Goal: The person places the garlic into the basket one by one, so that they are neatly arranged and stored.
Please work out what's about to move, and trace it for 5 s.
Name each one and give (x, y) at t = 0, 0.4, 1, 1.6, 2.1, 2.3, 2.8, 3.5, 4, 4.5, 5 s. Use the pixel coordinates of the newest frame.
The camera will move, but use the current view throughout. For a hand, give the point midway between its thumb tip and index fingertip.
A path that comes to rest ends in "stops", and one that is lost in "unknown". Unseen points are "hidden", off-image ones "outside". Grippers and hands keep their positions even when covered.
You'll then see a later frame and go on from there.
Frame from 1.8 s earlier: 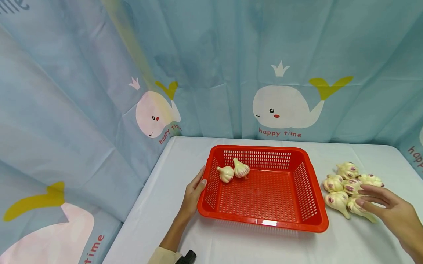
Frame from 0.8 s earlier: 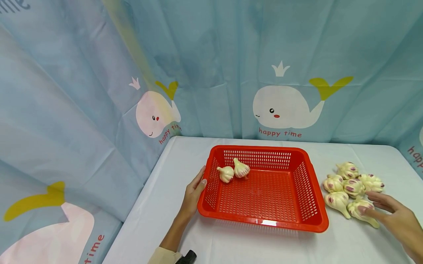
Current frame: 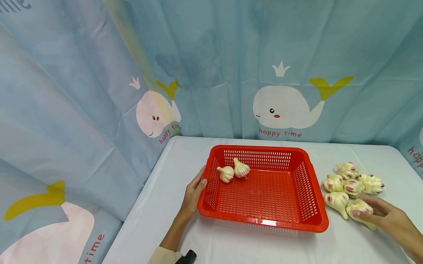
white garlic bulb with purple streaks: (360, 210) (364, 209) (366, 196) (362, 188) (354, 183) (349, 180) (335, 172) (324, 154) (313, 140) (300, 140) (286, 141)
right hand: (356, 205) (365, 205) (365, 188) (361, 184) (350, 180) (345, 178) (335, 173) (324, 155) (313, 141) (300, 138) (288, 138)

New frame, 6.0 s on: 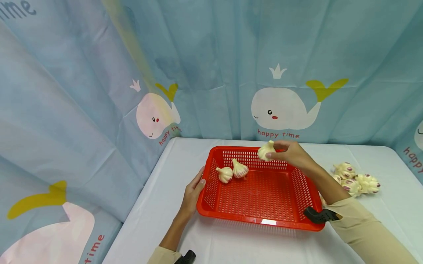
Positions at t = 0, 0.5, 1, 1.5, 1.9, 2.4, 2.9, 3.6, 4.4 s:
white garlic bulb with purple streaks: (266, 153) (262, 159) (258, 164) (257, 170) stops
right hand: (264, 150) (260, 156) (257, 161) (255, 168) (254, 171) (253, 171) (255, 169) (263, 157) (293, 159)

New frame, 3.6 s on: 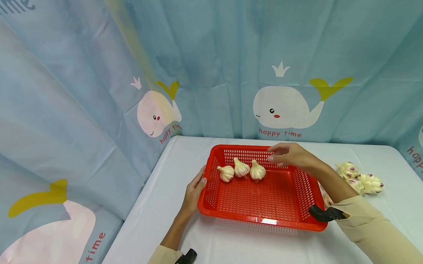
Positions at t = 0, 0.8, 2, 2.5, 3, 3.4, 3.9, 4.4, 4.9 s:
white garlic bulb with purple streaks: (327, 201) (327, 201) (327, 201) (327, 201) (327, 201) (327, 201) (334, 198) (334, 195) (335, 200)
right hand: (265, 156) (296, 159) (332, 180) (343, 191) (344, 196) (340, 199) (341, 202) (343, 200) (345, 195)

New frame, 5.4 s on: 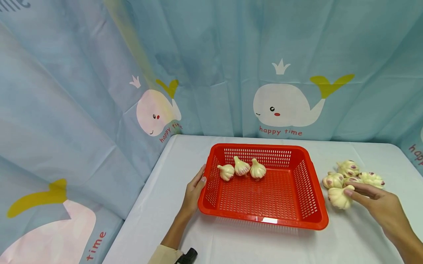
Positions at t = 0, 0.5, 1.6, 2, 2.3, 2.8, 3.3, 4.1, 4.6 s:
white garlic bulb with purple streaks: (340, 198) (343, 188) (318, 165) (309, 158) (302, 153) (289, 151) (281, 155) (276, 164) (275, 170)
right hand: (344, 188) (345, 177) (323, 153) (312, 146) (304, 140) (290, 139) (280, 143) (274, 154) (272, 160)

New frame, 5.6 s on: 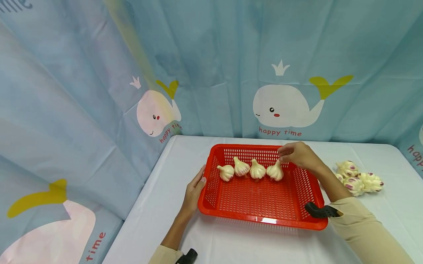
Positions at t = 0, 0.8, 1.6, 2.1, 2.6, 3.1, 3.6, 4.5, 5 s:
white garlic bulb with purple streaks: (371, 182) (371, 182) (371, 182) (371, 182) (371, 182) (371, 182) (370, 181) (378, 175) (373, 171)
right hand: (276, 156) (294, 151) (326, 163) (353, 166) (379, 173) (379, 177) (376, 178) (380, 169) (375, 167)

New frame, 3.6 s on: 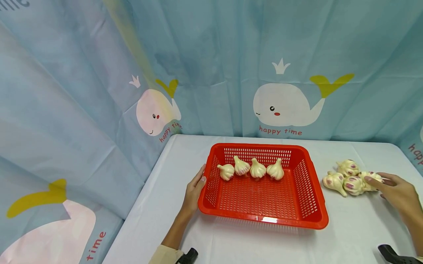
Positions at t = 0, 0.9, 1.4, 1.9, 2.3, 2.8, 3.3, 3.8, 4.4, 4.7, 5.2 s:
white garlic bulb with purple streaks: (371, 180) (379, 175) (374, 170) (365, 165) (350, 163) (331, 157) (312, 152) (295, 148) (279, 146) (273, 145) (264, 150)
right hand: (377, 177) (381, 168) (376, 166) (366, 160) (348, 159) (333, 156) (314, 151) (294, 148) (276, 145) (270, 145) (261, 150)

